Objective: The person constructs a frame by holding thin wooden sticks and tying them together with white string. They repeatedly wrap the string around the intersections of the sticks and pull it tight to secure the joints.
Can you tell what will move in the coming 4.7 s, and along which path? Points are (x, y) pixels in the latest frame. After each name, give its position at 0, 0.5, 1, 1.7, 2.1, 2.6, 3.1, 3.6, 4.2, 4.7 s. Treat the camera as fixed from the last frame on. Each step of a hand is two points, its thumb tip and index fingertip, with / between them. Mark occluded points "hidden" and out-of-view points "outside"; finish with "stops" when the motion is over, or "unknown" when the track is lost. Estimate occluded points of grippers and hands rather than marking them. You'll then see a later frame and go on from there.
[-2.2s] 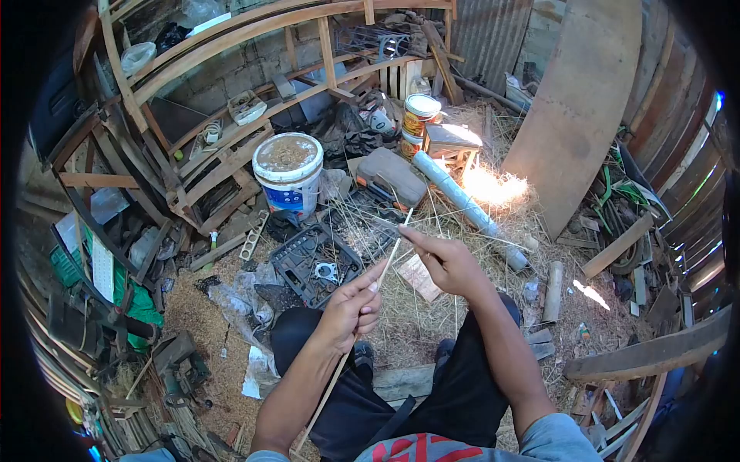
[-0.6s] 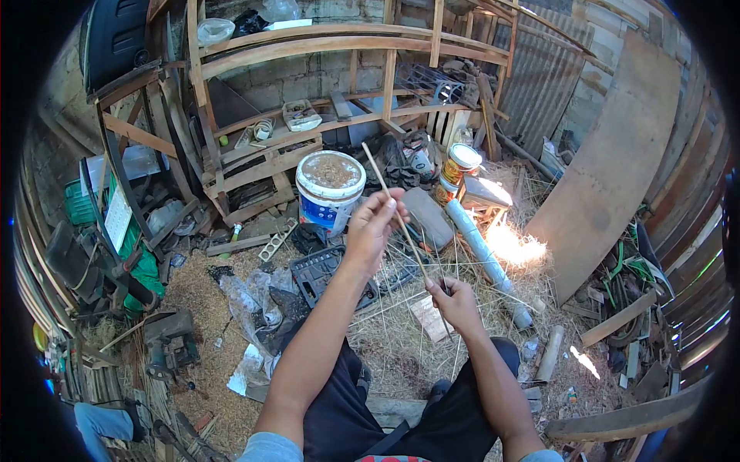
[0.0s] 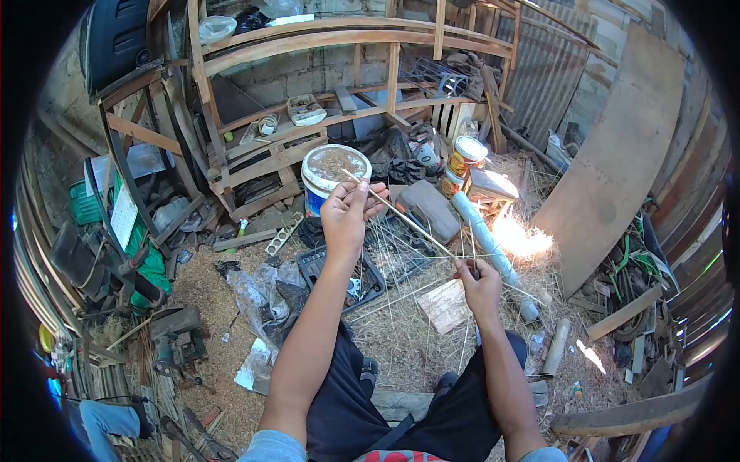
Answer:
thin bamboo stick: (430, 239) (447, 248) (467, 277) (467, 215) (464, 209) (468, 278) (469, 250) (468, 217) (462, 246) (446, 256)
small knife: (472, 267) (489, 267) (500, 276) (429, 264) (432, 260) (515, 240) (557, 245) (433, 263) (475, 236) (556, 252)
left hand: (363, 183)/(368, 182) (369, 207)/(367, 199) (408, 291)/(415, 293) (426, 269)/(434, 266) (423, 268)/(433, 260) (411, 327)/(423, 314) (399, 314)/(412, 300) (432, 265)/(444, 249) (426, 283)/(438, 269) (390, 306)/(405, 291)
right hand: (459, 263)/(461, 267) (476, 267)/(482, 270) (486, 278)/(494, 272) (446, 290)/(439, 263) (447, 282)/(443, 253) (516, 246)/(517, 232) (555, 242)/(556, 235) (449, 292)/(442, 265) (481, 260)/(480, 235) (553, 252)/(555, 245)

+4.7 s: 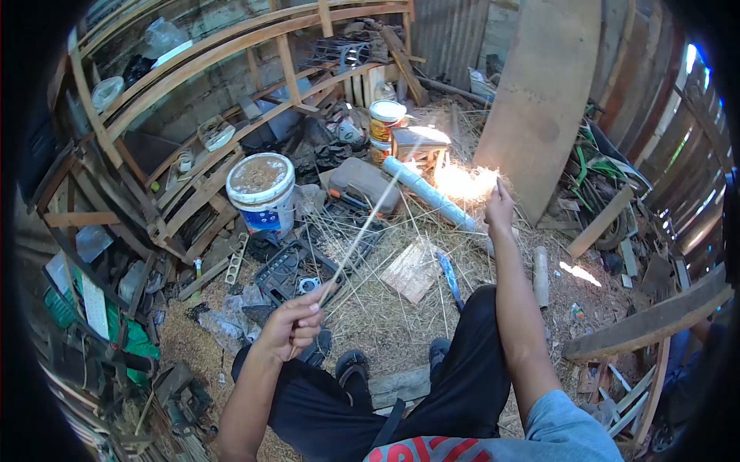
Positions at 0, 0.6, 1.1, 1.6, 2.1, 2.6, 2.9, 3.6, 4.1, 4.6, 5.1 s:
thin bamboo stick: (360, 237) (356, 209) (359, 215) (386, 256) (335, 212) (353, 199) (363, 199) (344, 212) (334, 214) (338, 214) (400, 278)
small knife: (497, 188) (329, 268) (342, 250) (475, 168) (415, 215) (376, 261) (385, 251) (370, 237) (332, 267) (328, 268) (479, 182)
left hand: (317, 308)/(332, 287) (332, 277)/(341, 250) (336, 277)/(345, 253) (330, 329)/(344, 305) (316, 292)/(327, 263) (327, 291)/(338, 260) (330, 297)/(344, 268) (326, 294)/(336, 264) (321, 291)/(332, 264) (325, 292)/(334, 266) (348, 337)/(364, 317)
right hand: (493, 190)/(494, 181) (364, 287)/(335, 268) (378, 266)/(351, 244) (475, 174)/(474, 156) (413, 215)/(406, 206) (368, 271)/(365, 242) (373, 256)/(369, 239) (380, 254)/(370, 237) (365, 289)/(340, 264) (366, 281)/(337, 263) (476, 184)/(481, 173)

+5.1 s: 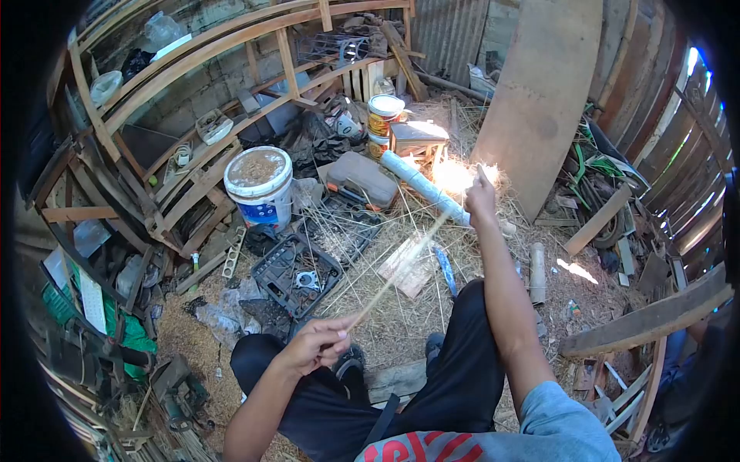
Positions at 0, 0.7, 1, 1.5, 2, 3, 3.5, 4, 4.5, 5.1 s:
thin bamboo stick: (397, 271) (335, 210) (333, 231) (351, 237) (363, 261) (335, 203) (371, 243) (309, 237) (334, 193) (379, 229)
small knife: (476, 177) (327, 266) (336, 245) (387, 189) (418, 169) (326, 253) (418, 165) (453, 198) (321, 257) (411, 168)
left hand: (345, 330)/(360, 310) (322, 276)/(332, 254) (322, 281)/(332, 257) (320, 317)/(332, 294) (318, 350)/(333, 329) (318, 262)/(329, 239) (329, 326)/(344, 303) (284, 331)/(298, 302) (319, 261)/(328, 232) (341, 308)/(357, 282)
right hand: (474, 179)/(479, 168) (364, 281)/(335, 263) (370, 260)/(344, 241) (402, 208)/(389, 185) (428, 186)/(423, 166) (362, 270)/(333, 252) (428, 185)/(422, 163) (455, 184)/(447, 185) (362, 275)/(331, 257) (423, 192)/(415, 167)

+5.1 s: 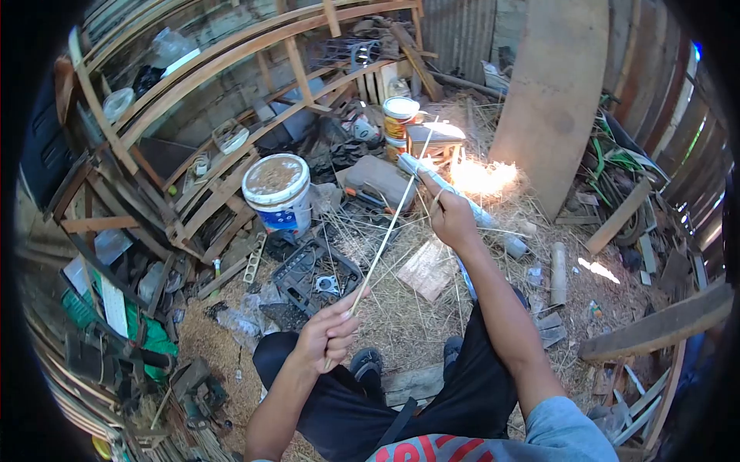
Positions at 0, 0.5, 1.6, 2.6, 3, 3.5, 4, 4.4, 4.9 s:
thin bamboo stick: (386, 237) (375, 274) (365, 207) (327, 235) (348, 182) (372, 217) (355, 228) (330, 175) (343, 188)
small knife: (419, 173) (479, 173) (362, 211) (475, 197) (350, 257) (387, 200) (480, 204) (408, 204) (340, 248)
left hand: (348, 315)/(365, 289) (304, 374)/(326, 353) (346, 273)/(358, 244) (298, 340)/(311, 312) (334, 262)/(343, 232) (349, 290)/(360, 262) (326, 308)/(338, 283) (320, 244)/(329, 219) (332, 259)/(339, 227)
right hand: (432, 197)/(422, 172) (475, 174)/(474, 164) (390, 235)/(370, 210) (478, 180)/(469, 192) (368, 275)/(350, 260) (405, 222)/(391, 203) (476, 197)/(476, 211) (411, 221)/(406, 211) (372, 270)/(345, 246)

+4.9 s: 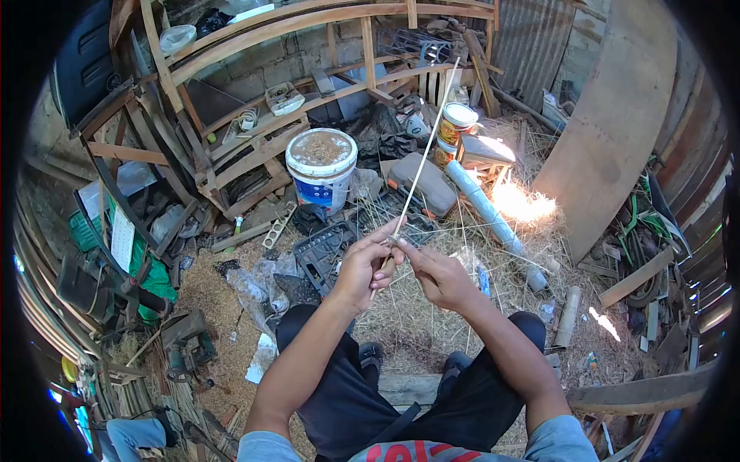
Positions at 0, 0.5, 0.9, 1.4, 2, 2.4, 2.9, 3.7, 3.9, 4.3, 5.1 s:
thin bamboo stick: (415, 182) (424, 188) (420, 223) (418, 181) (452, 244) (421, 200) (420, 194) (449, 245) (456, 235) (394, 188) (427, 227)
small knife: (395, 241) (392, 251) (490, 189) (390, 260) (509, 180) (448, 220) (382, 261) (519, 184) (559, 206) (436, 216) (441, 203)
left hand: (386, 251)/(399, 220) (388, 261)/(400, 235) (390, 276)/(406, 251) (386, 261)/(396, 234) (406, 292)/(422, 272) (391, 265)/(403, 240) (386, 266)/(400, 239) (378, 303)/(403, 287) (348, 304)/(377, 292) (367, 252)/(379, 230) (386, 285)/(404, 263)
right hand: (420, 271)/(403, 241) (429, 269)/(405, 244) (491, 209)/(494, 182) (421, 282)/(398, 258) (502, 206)/(505, 181) (449, 235)/(447, 213) (411, 285)/(390, 260) (517, 201)/(518, 174) (556, 206)/(561, 196) (439, 245)/(435, 214) (453, 234)/(446, 203)

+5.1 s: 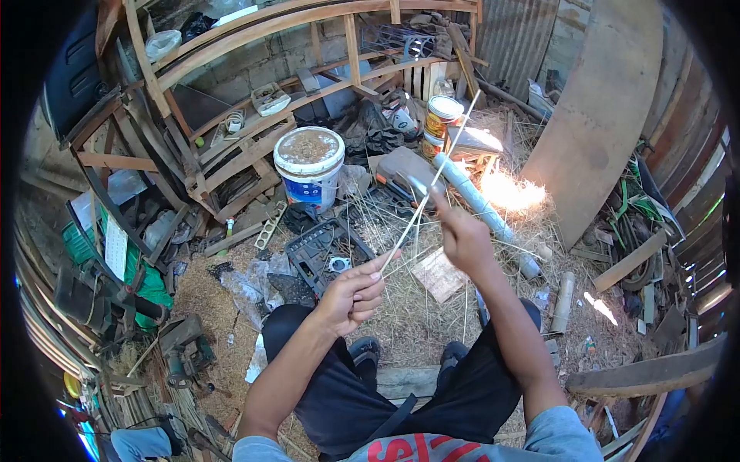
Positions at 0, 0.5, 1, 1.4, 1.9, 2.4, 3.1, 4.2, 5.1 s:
thin bamboo stick: (415, 216) (423, 241) (408, 185) (414, 193) (435, 217) (395, 187) (409, 193) (349, 201) (389, 165)
small knife: (428, 192) (552, 194) (366, 247) (388, 227) (545, 183) (386, 236) (388, 229) (541, 200) (427, 213)
left hand: (377, 275)/(394, 252) (351, 291)/(372, 278) (373, 256)/(372, 262) (377, 266)/(389, 242) (346, 296)/(367, 278) (367, 256)/(379, 233) (374, 266)/(386, 241) (291, 292)/(309, 268) (365, 233)/(380, 210)
right hand: (441, 222)/(432, 191) (547, 198)/(551, 186) (399, 272)/(374, 244) (419, 251)/(396, 223) (542, 186)/(551, 168) (405, 262)/(391, 229) (415, 253)/(395, 224) (535, 191)/(533, 190) (433, 214)/(423, 217)

